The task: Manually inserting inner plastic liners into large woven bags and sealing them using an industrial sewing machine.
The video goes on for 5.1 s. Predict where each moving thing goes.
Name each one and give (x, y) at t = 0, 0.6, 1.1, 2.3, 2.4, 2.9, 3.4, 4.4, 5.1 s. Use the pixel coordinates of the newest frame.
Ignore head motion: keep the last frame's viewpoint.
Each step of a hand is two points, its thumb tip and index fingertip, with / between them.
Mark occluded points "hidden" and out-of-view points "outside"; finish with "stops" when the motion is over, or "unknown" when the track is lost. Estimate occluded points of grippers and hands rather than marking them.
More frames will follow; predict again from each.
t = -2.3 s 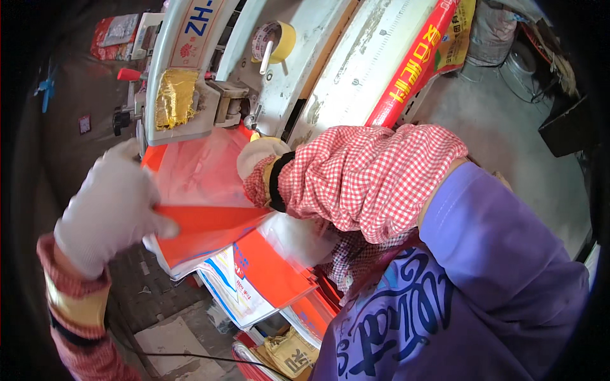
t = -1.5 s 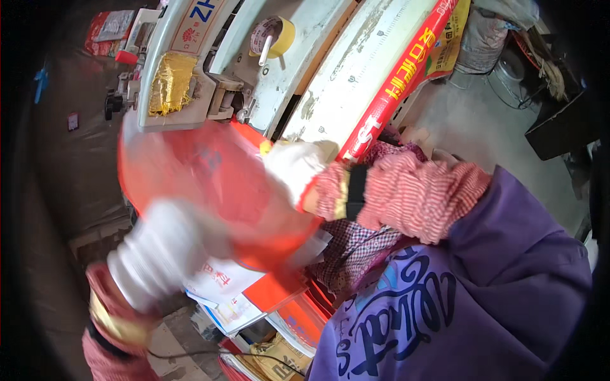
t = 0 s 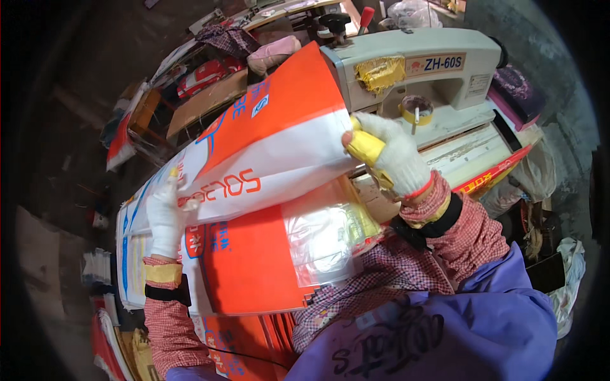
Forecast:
orange and white woven bag with clear liner: (253, 157) (219, 224) (200, 265) (226, 360) (233, 356) (234, 348) (257, 361) stops
orange and white woven bag with clear liner: (238, 257) (238, 257) (238, 257) (238, 257) (238, 257) (238, 257) (230, 227) (234, 241) (247, 269)
left hand: (193, 203)/(182, 176) (155, 282)/(153, 276) (243, 334)/(221, 328) outside outside (257, 351)/(250, 355) (307, 250)/(303, 248) (212, 244)/(211, 246) (271, 189)/(267, 169)
right hand: (340, 139)/(340, 141) (314, 327)/(299, 323) (257, 227)/(249, 218) (252, 305)/(260, 301) (260, 298)/(266, 294) (280, 279)/(281, 272) (335, 288)/(329, 284) (311, 225)/(297, 213) (253, 207)/(246, 197)

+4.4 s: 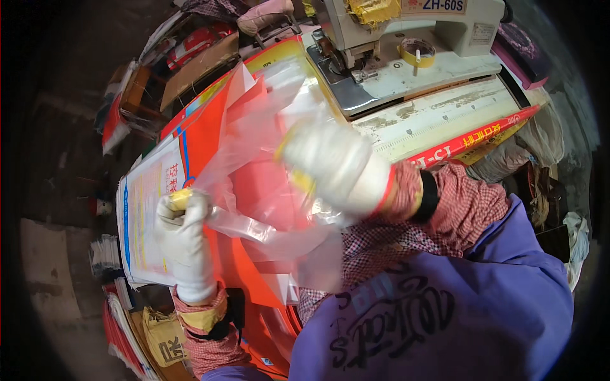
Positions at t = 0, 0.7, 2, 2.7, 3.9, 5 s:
orange and white woven bag with clear liner: (224, 195) (235, 230) (233, 169) (222, 180) (300, 197) (264, 76)
left hand: (196, 199)/(196, 201) (257, 130)/(251, 108) outside outside (311, 73)/(316, 70) (381, 156)/(383, 127)
right hand: (305, 169)/(289, 155) (243, 157)/(235, 148) (372, 157)/(378, 128) (337, 172)/(337, 168) (424, 190)/(415, 182) (343, 100)/(339, 97)

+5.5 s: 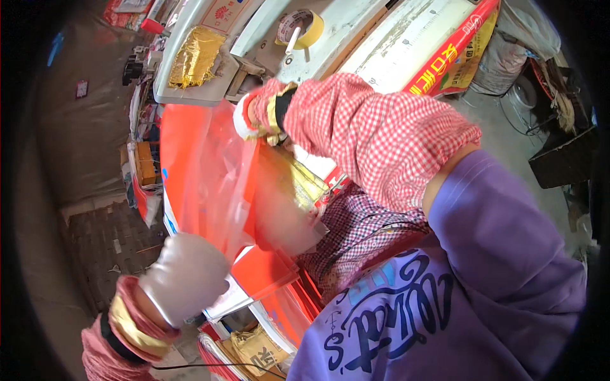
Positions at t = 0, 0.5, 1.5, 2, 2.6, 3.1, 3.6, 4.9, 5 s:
orange and white woven bag with clear liner: (205, 176) (220, 169) (207, 146) (205, 148) (206, 186) (150, 164) (135, 217) (221, 231) (185, 262)
left hand: (226, 288)/(210, 275) (263, 289)/(238, 274) (301, 255)/(292, 241) (320, 255)/(326, 235) (318, 262)/(313, 257) (236, 138)/(232, 140) (111, 261)/(95, 258) (212, 294)/(205, 288) (212, 292)/(205, 286)
right hand: (253, 137)/(254, 133) (289, 169)/(279, 146) (259, 128)/(261, 139) (272, 130)/(276, 148) (267, 134)/(275, 135) (247, 158)/(242, 138) (210, 174)/(211, 171) (153, 194)/(128, 189) (149, 203)/(134, 199)

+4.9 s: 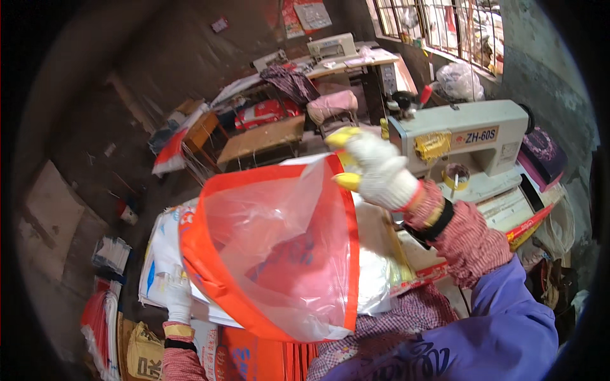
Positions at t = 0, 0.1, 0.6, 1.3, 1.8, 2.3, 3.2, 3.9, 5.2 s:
orange and white woven bag with clear liner: (262, 248) (262, 244) (257, 271) (262, 315) (209, 361) (194, 379) (233, 378) (301, 374) (301, 374)
orange and white woven bag with clear liner: (157, 267) (157, 267) (157, 267) (157, 267) (157, 267) (157, 267) (157, 267) (262, 257) (264, 251)
left hand: (187, 284)/(185, 273) (190, 283)/(188, 272) (178, 298)/(176, 299) (280, 376)/(279, 368) outside outside outside (306, 332)/(294, 335) (309, 259)/(305, 260)
right hand: (342, 173)/(336, 146) (317, 172)/(309, 154) (368, 214)/(367, 196) (374, 231)/(367, 220) (345, 267)/(329, 267) (348, 241)/(328, 237) (290, 324)/(294, 316) (321, 334)/(317, 327) (358, 264)/(364, 259)

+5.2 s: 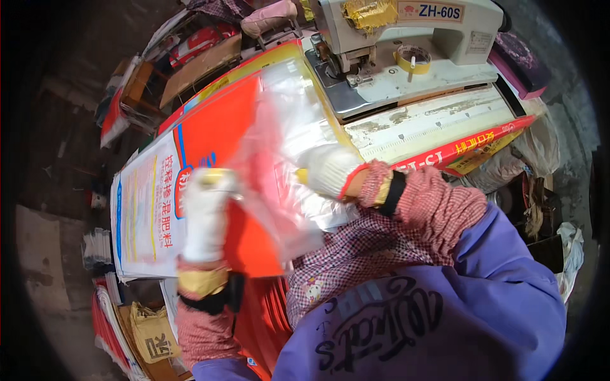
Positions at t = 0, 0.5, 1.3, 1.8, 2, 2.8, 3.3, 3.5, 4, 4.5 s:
orange and white woven bag with clear liner: (200, 181) (199, 205) (213, 234) (196, 173) (226, 172) (209, 195) (288, 208) (288, 208) (288, 203) (244, 142)
left hand: (230, 177)/(229, 179) (278, 284)/(276, 279) (256, 123)/(260, 124) outside outside outside (299, 72)/(303, 69) (302, 70)/(307, 67) (302, 77)/(302, 77) (290, 46)/(286, 45)
right hand: (297, 171)/(307, 164) (246, 129)/(245, 127) (235, 186)/(229, 180) (272, 272)/(268, 270) (314, 247)/(311, 245) (327, 173)/(325, 166) (418, 205)/(408, 198) (423, 201)/(414, 188) (417, 191)/(422, 193) (327, 99)/(324, 89)

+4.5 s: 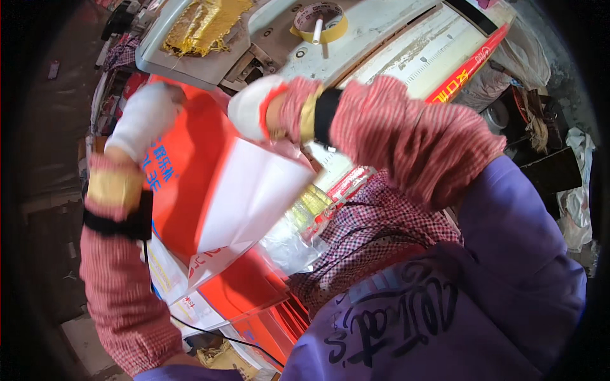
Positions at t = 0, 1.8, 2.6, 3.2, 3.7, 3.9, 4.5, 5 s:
orange and white woven bag with clear liner: (210, 181) (202, 200) (199, 179) (203, 201) (260, 242) (238, 215) (229, 230) (230, 249)
left hand: (176, 98)/(173, 96) (313, 313)/(307, 304) (291, 281)/(280, 276) (299, 355)/(295, 344) (331, 199)/(317, 191) (354, 325)/(324, 324) (357, 343)/(326, 316) (345, 333)/(336, 326)
right hand: (247, 123)/(241, 110) (251, 180)/(247, 172) (251, 157)/(253, 156) (232, 161)/(236, 160) (264, 132)/(265, 129) (265, 132)/(263, 128) (277, 188)/(281, 178) (277, 200)/(263, 184)

